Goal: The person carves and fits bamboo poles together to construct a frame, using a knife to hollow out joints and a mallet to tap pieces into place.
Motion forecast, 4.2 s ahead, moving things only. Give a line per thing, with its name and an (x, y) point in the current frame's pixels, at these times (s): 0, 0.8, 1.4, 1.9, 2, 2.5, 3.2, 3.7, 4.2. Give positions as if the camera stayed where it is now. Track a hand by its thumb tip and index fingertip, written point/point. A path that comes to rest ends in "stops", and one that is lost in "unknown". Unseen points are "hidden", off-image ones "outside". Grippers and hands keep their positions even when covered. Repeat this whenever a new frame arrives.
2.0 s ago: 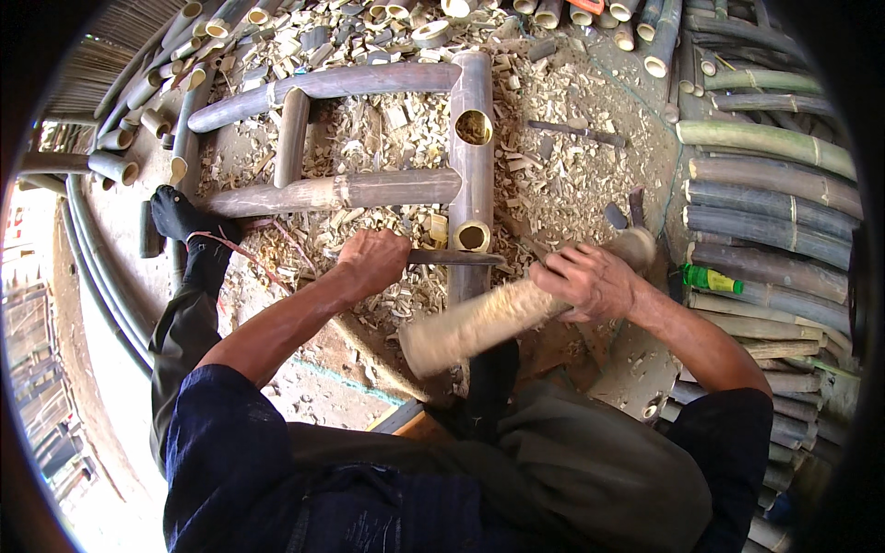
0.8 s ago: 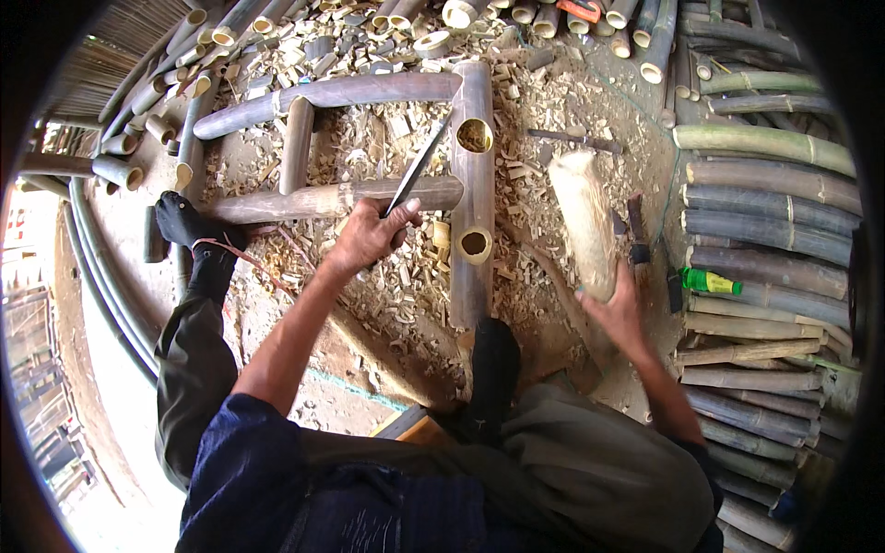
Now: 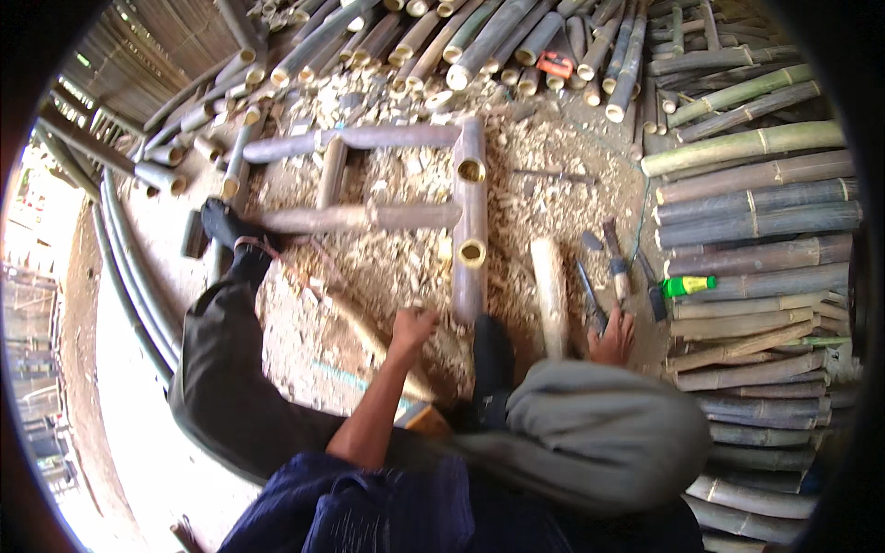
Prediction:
curved carving knife with black-wrapped wooden handle: (617, 261) (617, 261) (616, 258) (609, 244) (590, 242) (500, 272) (524, 233) (519, 248) (516, 258)
left hand: (435, 312)/(434, 315) (426, 297)/(420, 286) (454, 271)/(449, 250) (445, 167)/(417, 121) (459, 195)/(449, 163) (521, 329)/(565, 284) (522, 240)/(507, 188) (529, 261)/(543, 218) (538, 255)/(512, 200)
right hand: (591, 329)/(606, 304) (611, 282)/(628, 270) (616, 268)/(628, 266) (613, 223)/(601, 216) (586, 221)/(575, 213) (518, 308)/(514, 293) (517, 247)/(512, 240) (519, 256)/(517, 246) (530, 267)/(522, 256)

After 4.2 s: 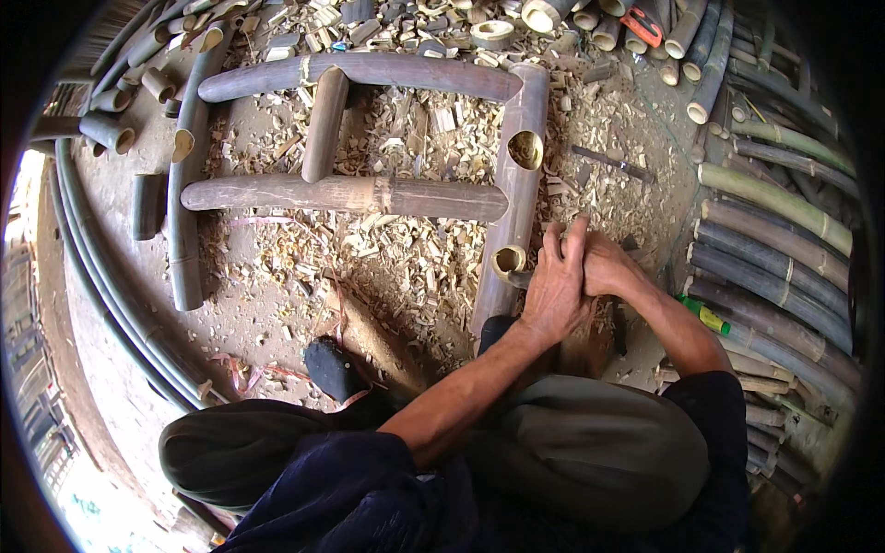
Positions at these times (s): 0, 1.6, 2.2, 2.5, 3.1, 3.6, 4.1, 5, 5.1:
curved carving knife with black-wrapped wooden handle: (556, 272) (453, 288) (480, 297) (494, 334) (510, 338) (458, 313) (463, 312) stops
left hand: (586, 284)/(578, 217) (415, 301)/(413, 286) (430, 320)/(431, 298) (464, 364)/(451, 339) (499, 372)/(474, 352) (450, 345)/(431, 329) (454, 343)/(437, 337) (445, 330)/(433, 314) (454, 339)/(437, 317)
right hand: (566, 279)/(559, 261) (485, 282)/(467, 286) (500, 285)/(480, 290) (506, 295)/(491, 306) (514, 292)/(504, 303) (486, 276)/(476, 283) (487, 274)/(473, 280) (501, 271)/(486, 271) (494, 268)/(479, 269)

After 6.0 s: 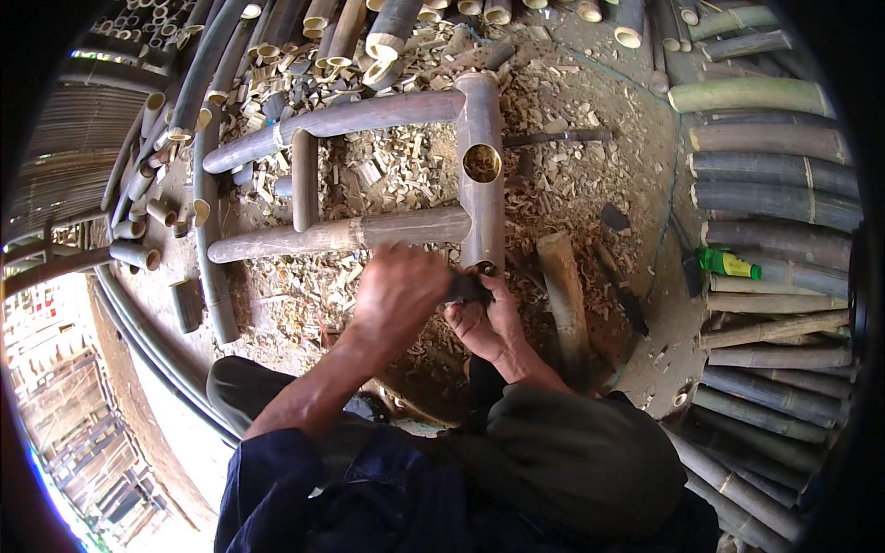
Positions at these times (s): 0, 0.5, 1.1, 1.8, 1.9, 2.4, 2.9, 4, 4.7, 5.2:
curved carving knife with black-wrapped wooden handle: (460, 288) (469, 283) (449, 298) (427, 314) (448, 348) (445, 320) (498, 348) (445, 292) (535, 302) (530, 237)
left hand: (414, 287)/(419, 281) (420, 267)/(423, 262) (447, 311)/(447, 301) (401, 347)/(395, 329) (441, 378)/(427, 370) (406, 336)/(401, 329) (515, 388)/(495, 373) (419, 314)/(405, 300) (554, 324)/(596, 290) (536, 270)/(522, 210)
right hand: (478, 279)/(467, 276) (481, 274)/(469, 267) (490, 277)/(475, 276) (466, 294)/(452, 307) (473, 304)/(465, 320) (477, 304)/(458, 311) (497, 306)/(496, 316) (477, 276)/(460, 277) (550, 303)/(553, 291) (525, 245)/(529, 240)

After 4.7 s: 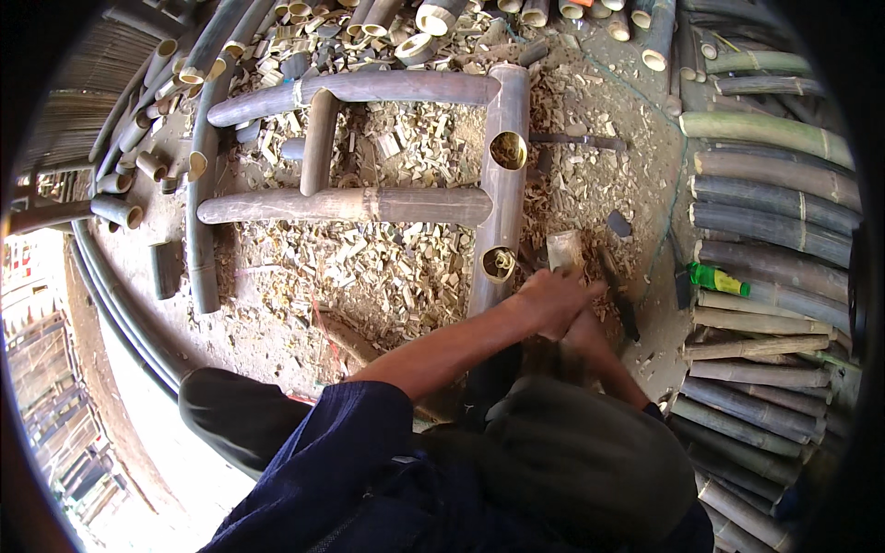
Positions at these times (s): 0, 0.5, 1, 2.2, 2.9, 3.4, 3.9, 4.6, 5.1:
curved carving knife with black-wrapped wooden handle: (539, 294) (545, 228) (551, 244) (535, 275) (552, 238) (553, 286) (553, 288) (545, 277) (525, 325)
left hand: (559, 318)/(603, 287) (550, 260)/(550, 198) (555, 264)/(569, 202) (561, 309)/(592, 271) (569, 250)/(535, 183) (568, 301)/(583, 235) (564, 301)/(579, 238) (572, 297)/(559, 221) (536, 334)/(564, 290)
right hand: (553, 297)/(556, 286) (536, 237)/(540, 233) (547, 249)/(544, 236) (557, 256)/(559, 252) (560, 241)/(552, 232) (560, 281)/(554, 264) (549, 283)/(547, 268) (548, 286)/(541, 262) (524, 320)/(519, 291)

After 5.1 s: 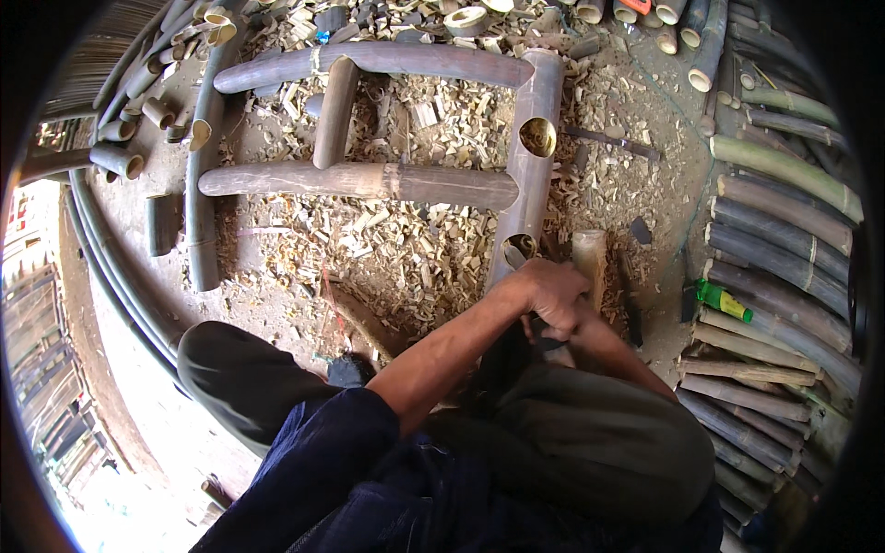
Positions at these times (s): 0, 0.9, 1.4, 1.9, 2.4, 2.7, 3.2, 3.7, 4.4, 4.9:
curved carving knife with black-wrapped wooden handle: (539, 318) (468, 293) (471, 317) (478, 275) (521, 324) (491, 291) (511, 330) (456, 306) (454, 286) (520, 258)
left hand: (552, 330)/(582, 289) (431, 315)/(430, 285) (463, 348)/(454, 333) (430, 289)/(437, 267) (528, 356)/(505, 338) (447, 320)/(445, 288) (516, 364)/(488, 341) (453, 338)/(436, 319) (438, 303)/(424, 288) (489, 289)/(489, 278)
right hand: (538, 313)/(535, 283) (499, 277)/(481, 281) (497, 275)/(488, 287) (500, 267)/(476, 271) (519, 284)/(515, 295) (504, 280)/(486, 285) (521, 282)/(513, 295) (488, 273)/(480, 280) (487, 257)/(477, 263) (521, 261)/(499, 253)

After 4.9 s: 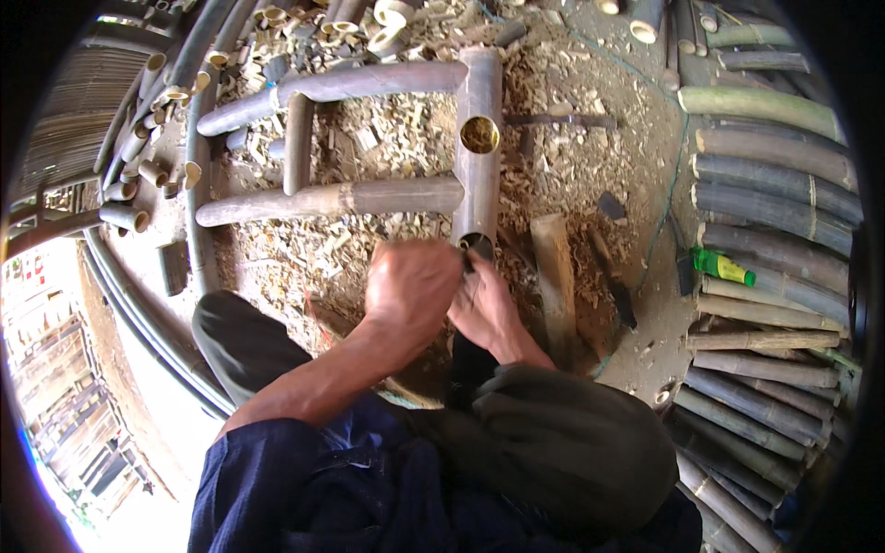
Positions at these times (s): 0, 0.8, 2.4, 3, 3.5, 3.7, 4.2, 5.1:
curved carving knife with black-wrapped wooden handle: (465, 257) (524, 217) (545, 278) (527, 293) (522, 293) (500, 313) (482, 348) (446, 325)
left hand: (432, 291)/(431, 282) (526, 250)/(507, 177) (552, 295)/(569, 217) (537, 310)/(550, 232) (541, 311)/(554, 247) (506, 326)/(544, 287) (486, 326)/(493, 256) (450, 355)/(435, 344)
right hand: (472, 259)/(450, 255) (524, 227)/(527, 223) (541, 287)/(532, 266) (518, 300)/(506, 278) (515, 294)/(508, 273) (498, 303)/(492, 285) (485, 272)/(466, 274) (454, 284)/(457, 294)

